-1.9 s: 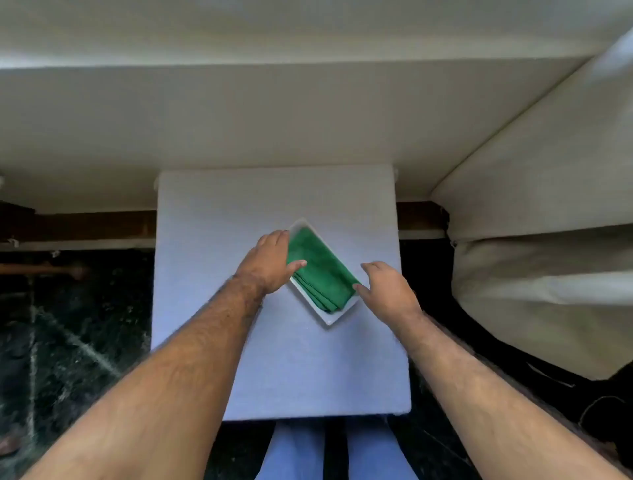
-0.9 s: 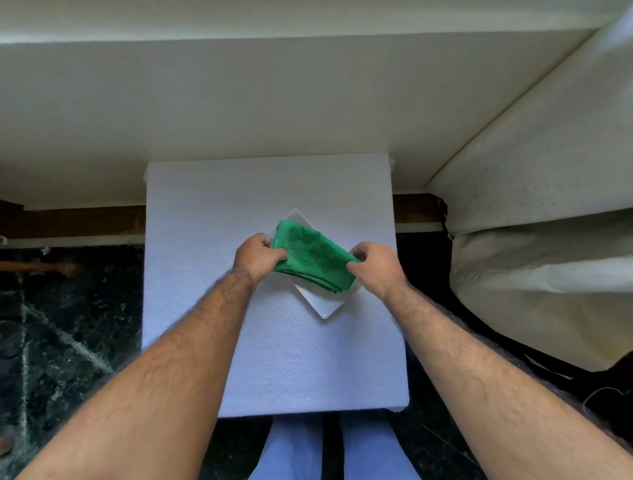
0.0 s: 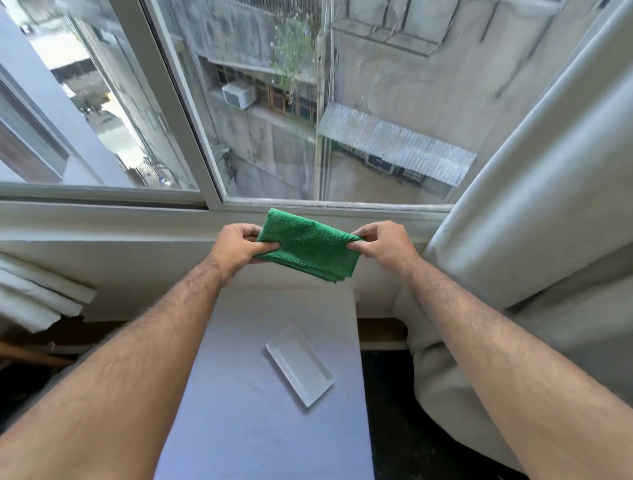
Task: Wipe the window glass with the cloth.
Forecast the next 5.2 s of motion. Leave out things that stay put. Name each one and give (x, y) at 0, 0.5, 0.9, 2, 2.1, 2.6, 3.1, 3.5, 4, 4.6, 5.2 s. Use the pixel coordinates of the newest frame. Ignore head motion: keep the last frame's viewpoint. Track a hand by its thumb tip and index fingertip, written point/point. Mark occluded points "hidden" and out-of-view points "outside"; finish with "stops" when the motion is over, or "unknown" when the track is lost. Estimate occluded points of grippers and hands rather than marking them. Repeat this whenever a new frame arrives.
green folded cloth: (309, 245) (307, 101) outside outside outside hidden outside hidden outside outside outside
left hand: (276, 253)/(273, 242) (252, 94)/(243, 86) outside unknown
right hand: (349, 247)/(349, 240) (377, 109)/(380, 103) outside unknown

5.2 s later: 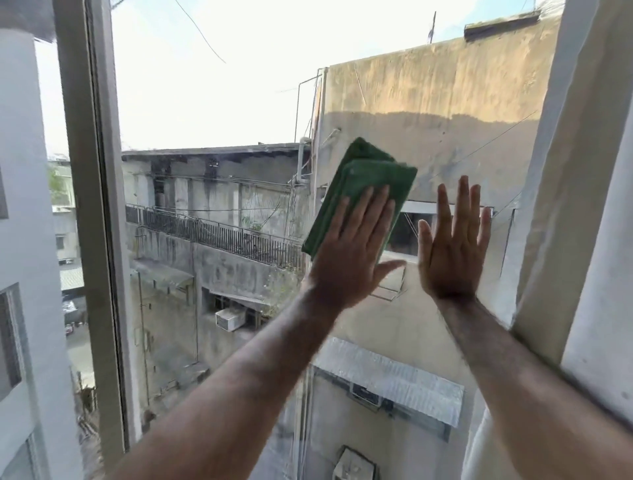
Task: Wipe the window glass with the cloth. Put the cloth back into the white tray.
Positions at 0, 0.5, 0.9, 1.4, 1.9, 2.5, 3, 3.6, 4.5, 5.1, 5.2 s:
green folded cloth: (358, 201) (183, 157) (328, 256) (245, 116) (254, 250) (345, 198) (220, 100) (278, 217) (280, 229) (259, 323) (247, 367)
left hand: (404, 258)/(383, 199) (259, 153)/(202, 137) (363, 318)/(351, 258) (321, 132)/(266, 99) (302, 287)/(271, 241) (386, 261)/(369, 200) (294, 111)/(241, 80) (300, 222)/(291, 196) (277, 198)/(266, 170) (197, 291)/(195, 309) (185, 339)/(184, 358)
right hand: (429, 217)/(453, 182) (428, 218)/(453, 183) (427, 216)/(453, 180) (429, 217)/(452, 181) (427, 217)/(453, 182) (426, 217)/(453, 181) (427, 218)/(452, 181) (426, 218)/(453, 182) (403, 215)/(428, 193) (305, 319)/(304, 316) (294, 355)/(295, 354)

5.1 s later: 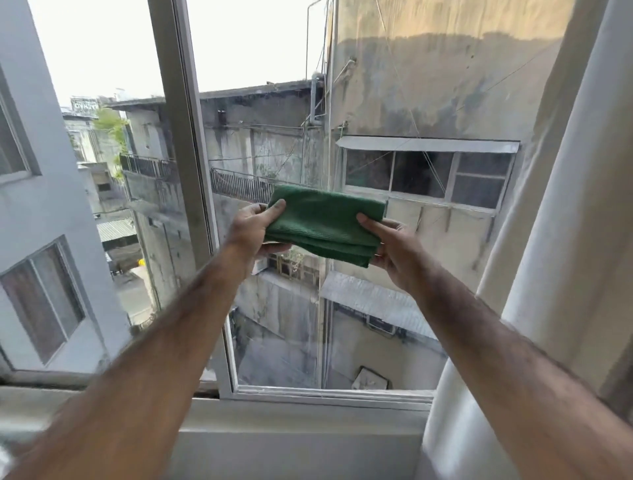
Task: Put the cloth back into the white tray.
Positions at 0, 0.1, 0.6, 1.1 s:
green folded cloth: (324, 225) (317, 254) (305, 416) outside
left hand: (283, 202)/(281, 216) (276, 236)/(275, 249) (271, 401)/(269, 407) outside
right hand: (356, 221)/(353, 222) (349, 245)/(347, 248) (333, 412)/(332, 413) outside

